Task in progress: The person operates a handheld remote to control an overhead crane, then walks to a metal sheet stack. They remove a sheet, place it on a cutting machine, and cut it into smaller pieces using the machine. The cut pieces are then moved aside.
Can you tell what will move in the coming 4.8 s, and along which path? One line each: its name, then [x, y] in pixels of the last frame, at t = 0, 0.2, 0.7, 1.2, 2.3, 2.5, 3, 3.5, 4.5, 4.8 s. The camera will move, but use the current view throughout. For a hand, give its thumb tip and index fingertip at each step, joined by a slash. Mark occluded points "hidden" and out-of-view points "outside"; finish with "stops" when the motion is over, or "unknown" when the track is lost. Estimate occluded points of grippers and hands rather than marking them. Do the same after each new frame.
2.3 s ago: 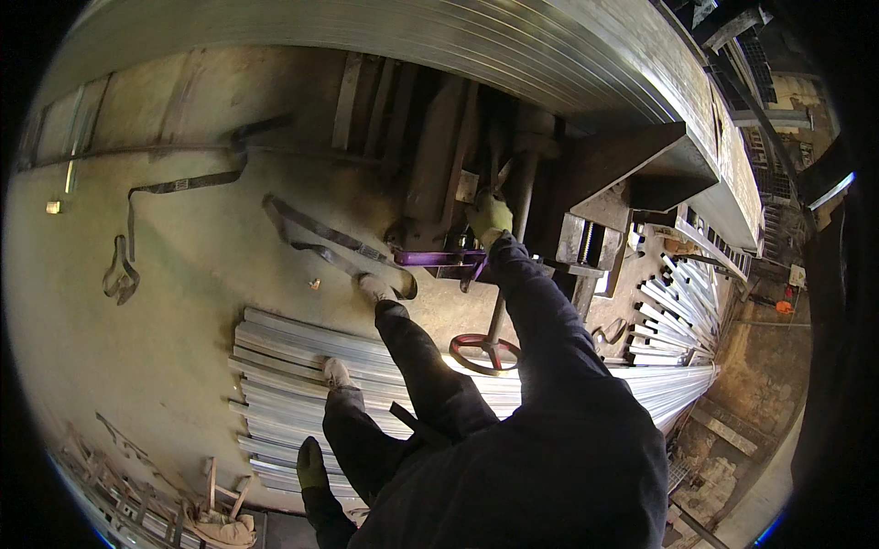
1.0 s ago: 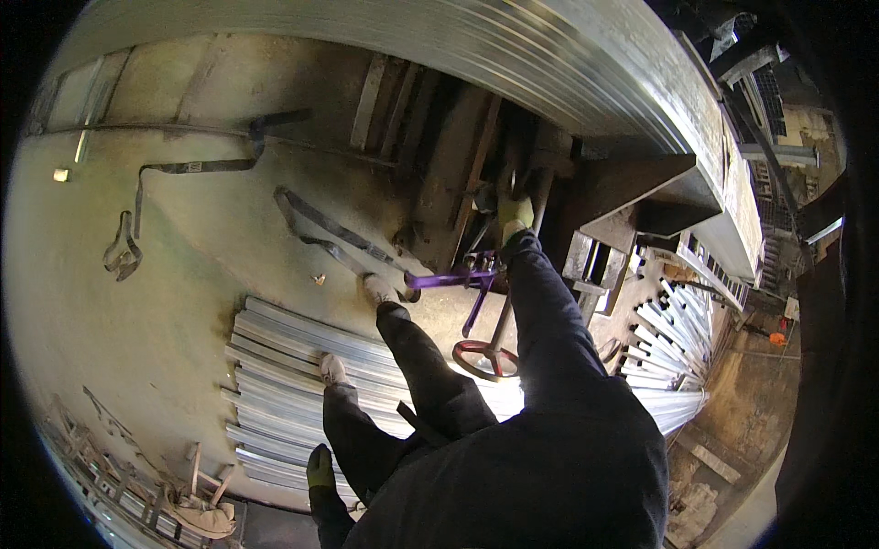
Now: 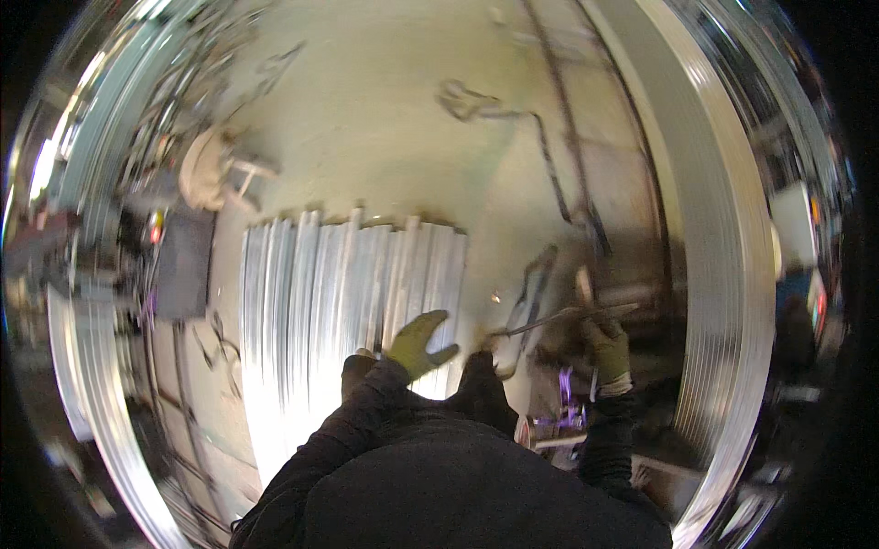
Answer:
large metal tin snips: [584, 310] [395, 310] [188, 363] [134, 353] [119, 339] [105, 341] [106, 336] [95, 324] [68, 294] [70, 292]
left hand: [451, 349]/[437, 312] [393, 361]/[385, 333] [216, 380]/[213, 378] [160, 392]/[158, 397] [121, 407]/[118, 406] [105, 391]/[102, 389] [78, 334]/[74, 326] [79, 306]/[78, 302] [74, 280]/[72, 271] [74, 249]/[75, 244]
right hand: [588, 328]/[585, 321] [411, 313]/[409, 309] [191, 387]/[188, 377] [137, 365]/[139, 367] [124, 353]/[129, 353] [109, 353]/[114, 355] [107, 348]/[112, 345] [96, 339]/[101, 336] [69, 302]/[72, 303] [71, 303]/[74, 303]

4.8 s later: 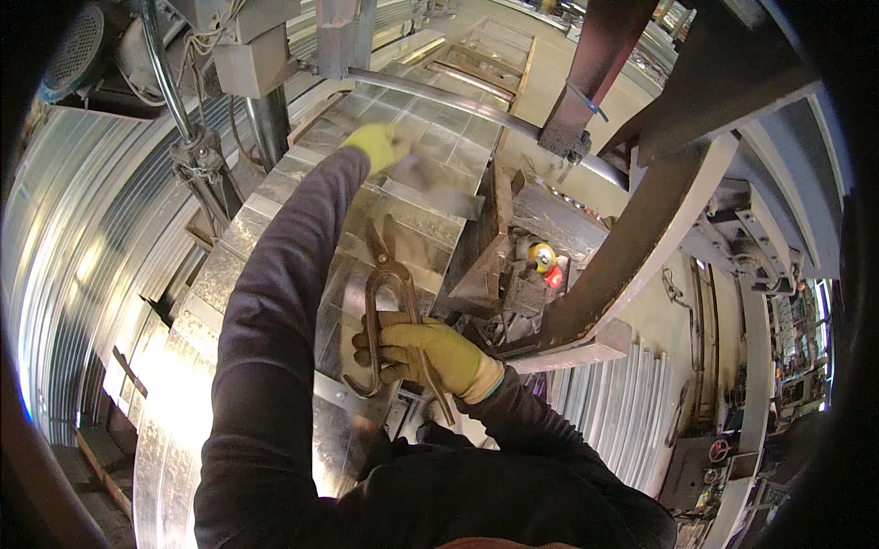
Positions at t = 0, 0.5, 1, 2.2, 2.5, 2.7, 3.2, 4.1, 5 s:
large metal tin snips: [390, 281] [374, 254] [408, 258] [394, 244] [398, 227] [399, 221] [414, 221] [403, 218] [436, 215]
long steel packing strap: [412, 226] [412, 226] [412, 226] [412, 226] [412, 226] [412, 226] [412, 226] [412, 226] [276, 175]
bent galvanized metal strip: [429, 189] [422, 130] stops
left hand: [402, 149]/[400, 140] [317, 276]/[305, 246] [385, 332]/[376, 295] [371, 289]/[369, 274] [369, 269]/[366, 251] [370, 270]/[365, 246] [431, 272]/[415, 243] [428, 299]/[429, 250] [374, 213]/[364, 172]
right hand: [392, 332]/[365, 325] [365, 304]/[351, 301] [390, 312]/[372, 307] [371, 306]/[359, 296] [380, 262]/[365, 264] [392, 240]/[366, 246] [433, 268]/[414, 257] [411, 265]/[385, 245] [455, 279]/[467, 297]

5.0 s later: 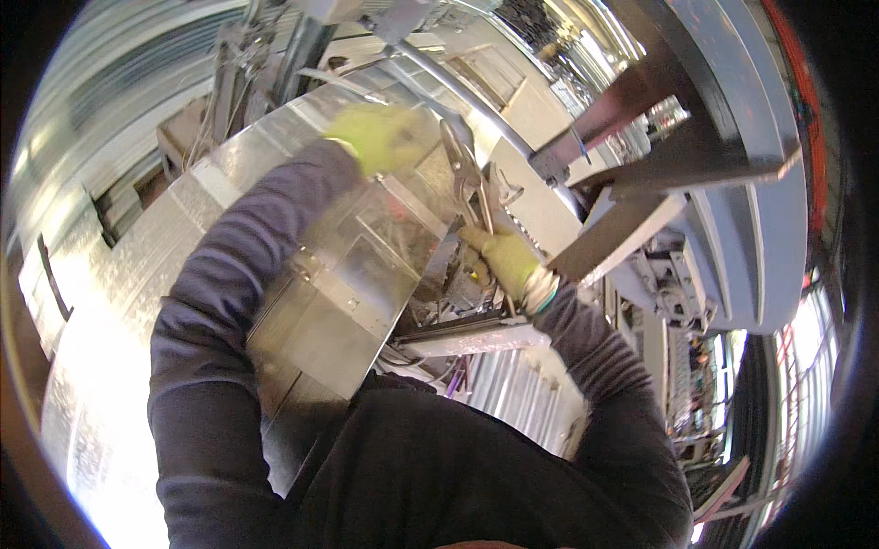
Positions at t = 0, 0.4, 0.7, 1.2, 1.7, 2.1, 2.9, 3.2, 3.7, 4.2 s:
large metal tin snips: [467, 178] [449, 317] [411, 363] [378, 380] [394, 389] [396, 377] [389, 351] [436, 315] [294, 281] [343, 275]
long steel packing strap: [350, 89] [331, 79] [349, 98] [255, 60] [119, 147] [280, 150] [61, 313] hidden hidden hidden
left hand: [421, 157]/[418, 123] [351, 112]/[372, 91] [335, 100]/[354, 89] [240, 78]/[247, 62] [129, 131]/[132, 129] [251, 38]/[257, 24] unknown
right hand: [465, 233]/[468, 251] [451, 369]/[447, 371] [424, 407]/[424, 401] [389, 422]/[392, 422] [405, 426]/[406, 428] [409, 417]/[408, 409] [401, 389]/[404, 384] [433, 360]/[426, 340] [298, 303]/[296, 265] [438, 137]/[457, 139]

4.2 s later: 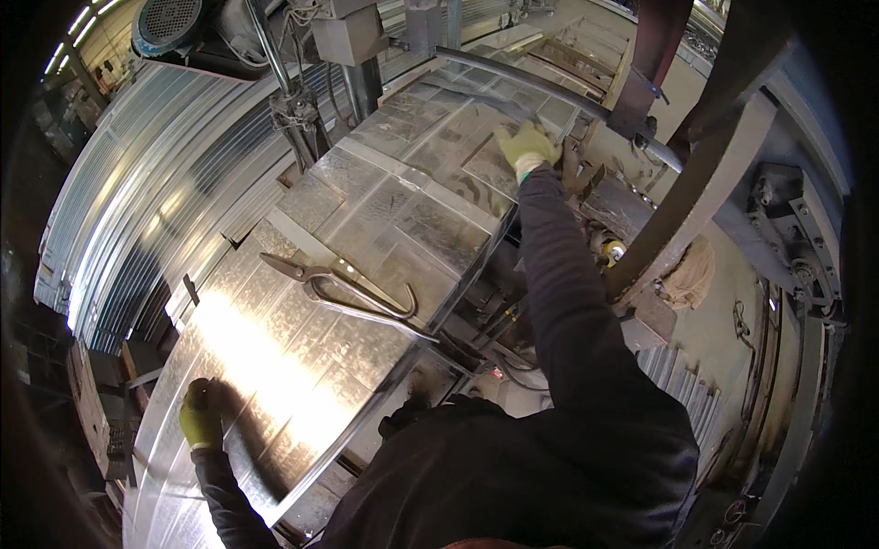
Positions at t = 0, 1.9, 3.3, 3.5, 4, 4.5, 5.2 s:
bent sheet-metal corner protector: [497, 162] [501, 173] [497, 188] [406, 218] [401, 236] stops
bent sheet-metal corner protector: [391, 121] [391, 121] [391, 121] [391, 121] [391, 121] [413, 110] [395, 108]
left hand: [210, 388]/[207, 388] [385, 126]/[370, 135] [392, 121]/[383, 123] [390, 112]/[387, 111] [396, 106]/[392, 103] [399, 115]/[392, 117] [372, 107]/[368, 103]
right hand: [497, 129]/[526, 124] [513, 189]/[523, 191] [549, 222]/[557, 174] [460, 251]/[439, 195] [410, 125]/[427, 103] [413, 108]/[443, 89] [382, 130]/[414, 109]

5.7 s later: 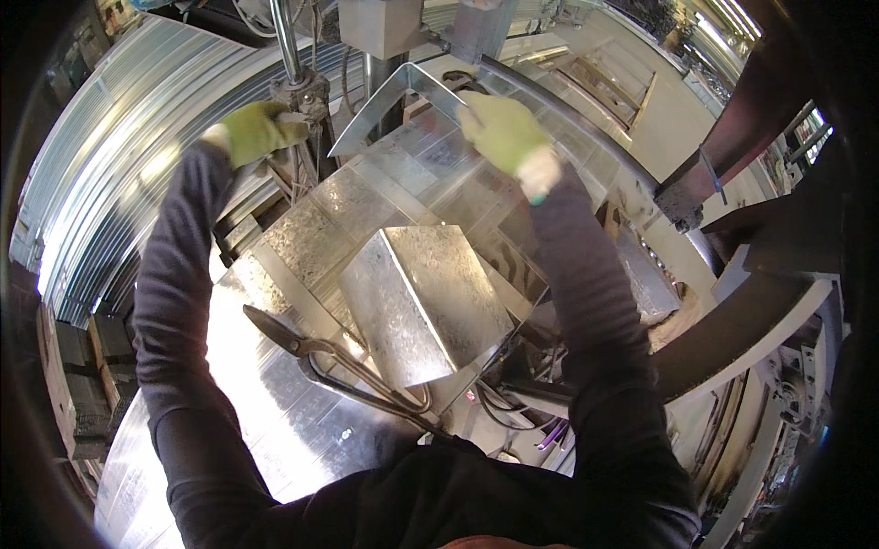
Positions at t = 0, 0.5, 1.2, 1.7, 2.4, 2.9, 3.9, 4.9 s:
bundle of galvanized steel tubes: [282, 391] [282, 391] [282, 391] [282, 391] [282, 391] [282, 391] [282, 391] [230, 454]
bent sheet-metal corner protector: [423, 302] [423, 302] [423, 302] [381, 286] [499, 464] [497, 481] stops
bent sheet-metal corner protector: [405, 103] [412, 307] [433, 325] [400, 299] [504, 461] [498, 478] stops
long steel packing strap: hidden hidden [184, 424] [184, 424] [184, 424] [258, 467] outside hidden
left hand: [292, 132]/[295, 122] [185, 213]/[190, 202] [314, 437]/[314, 423] [381, 471]/[378, 456] [380, 502]/[370, 494] outside outside [253, 534]/[232, 522]
right hand: [462, 114]/[462, 108] [499, 329]/[488, 295] [477, 373]/[524, 328] [468, 318]/[463, 283] [530, 498]/[534, 492] outside outside [376, 431]/[405, 404]

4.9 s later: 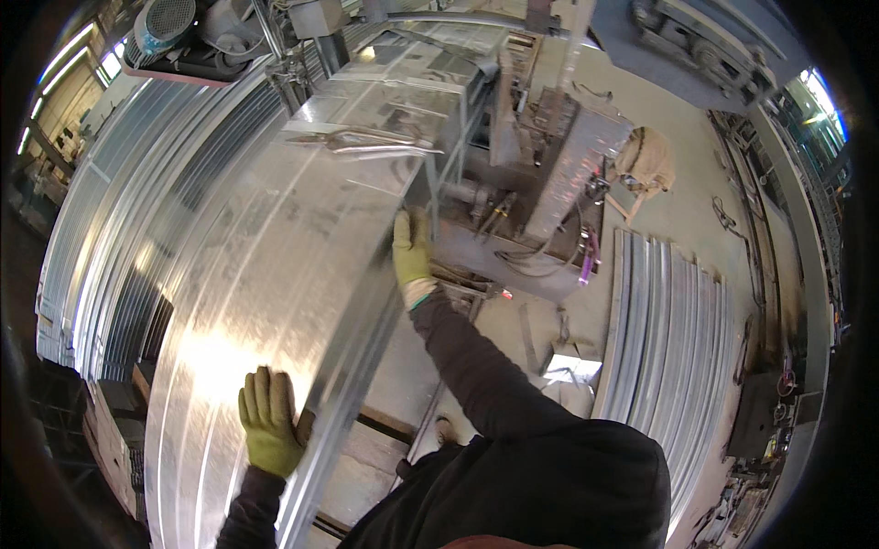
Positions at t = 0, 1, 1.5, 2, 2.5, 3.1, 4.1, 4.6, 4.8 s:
large metal tin snips: [354, 141] [354, 141] [354, 141] [354, 141] [425, 41] [426, 58] [460, 83] [466, 169] [463, 184]
bundle of galvanized steel tubes: [275, 295] [305, 285] [314, 267] [318, 231] [316, 219] [317, 239] [308, 232] [256, 385] [248, 423]
left hand: [306, 412]/[276, 375] [331, 389]/[301, 347] [362, 328]/[333, 284] [393, 247]/[369, 205] [421, 194]/[408, 158] [444, 150]/[433, 122] [395, 242]/[384, 197] [361, 363]/[312, 320] [325, 450]/[266, 421]
right hand: [399, 218]/[419, 207] [432, 192]/[439, 187] [454, 154]/[454, 153] [464, 126]/[466, 130] [433, 55]/[452, 32] [436, 85]/[451, 78] [446, 119]/[457, 124] [481, 189]/[477, 189] [474, 203]/[476, 201]

